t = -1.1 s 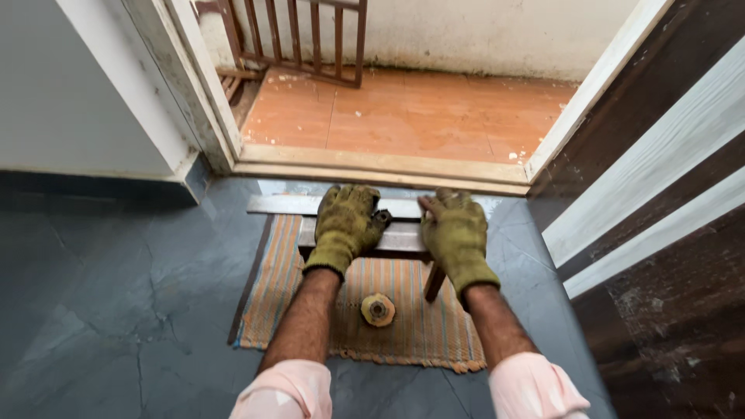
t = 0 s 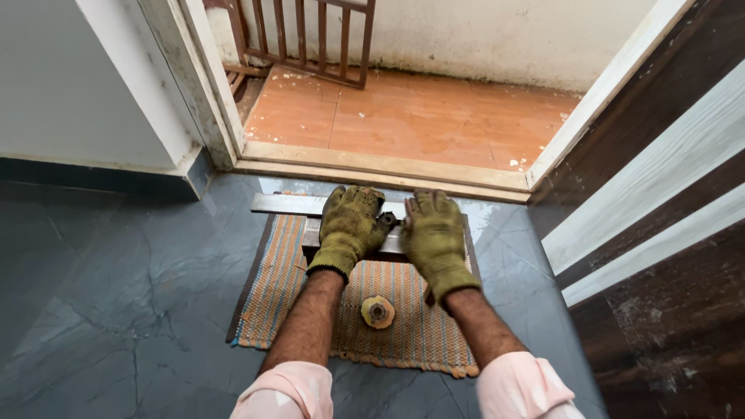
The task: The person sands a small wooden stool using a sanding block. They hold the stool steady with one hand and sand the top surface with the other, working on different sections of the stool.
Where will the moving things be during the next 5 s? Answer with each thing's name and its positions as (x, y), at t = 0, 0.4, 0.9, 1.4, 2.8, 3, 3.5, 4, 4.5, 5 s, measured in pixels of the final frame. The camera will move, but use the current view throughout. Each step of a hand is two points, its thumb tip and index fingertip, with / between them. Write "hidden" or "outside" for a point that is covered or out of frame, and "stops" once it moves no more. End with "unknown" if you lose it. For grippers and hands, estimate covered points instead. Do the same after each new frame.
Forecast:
reddish-brown sanding block: (412, 211) (425, 200) (431, 205) (424, 208) (414, 210) (419, 213) (411, 214) (411, 211) (405, 213) (424, 210)
right hand: (415, 211)/(418, 189) (423, 212)/(423, 195) (423, 210)/(425, 191) (422, 219)/(420, 201) (408, 226)/(406, 204) (415, 224)/(419, 197) (412, 221)/(411, 197) (413, 222)/(412, 199) (413, 222)/(411, 201) (418, 225)/(419, 201)

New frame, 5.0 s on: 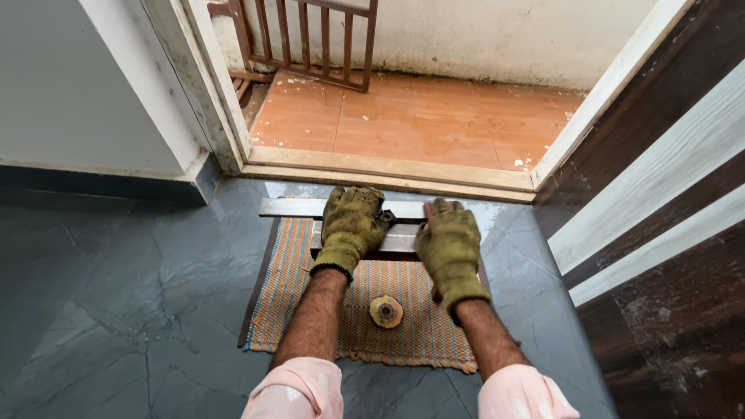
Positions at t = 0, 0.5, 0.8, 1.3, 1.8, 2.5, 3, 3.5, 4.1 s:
reddish-brown sanding block: (428, 213) (425, 209) (421, 212) (415, 210) (411, 213) (423, 211) (413, 209) (408, 219) (419, 214)
left hand: (393, 216)/(376, 200) (396, 214)/(377, 189) (398, 218)/(379, 192) (397, 216)/(377, 196) (396, 215)/(378, 195) (395, 214)/(378, 197) (395, 214)/(378, 198) (396, 215)/(379, 190) (377, 209)/(359, 195)

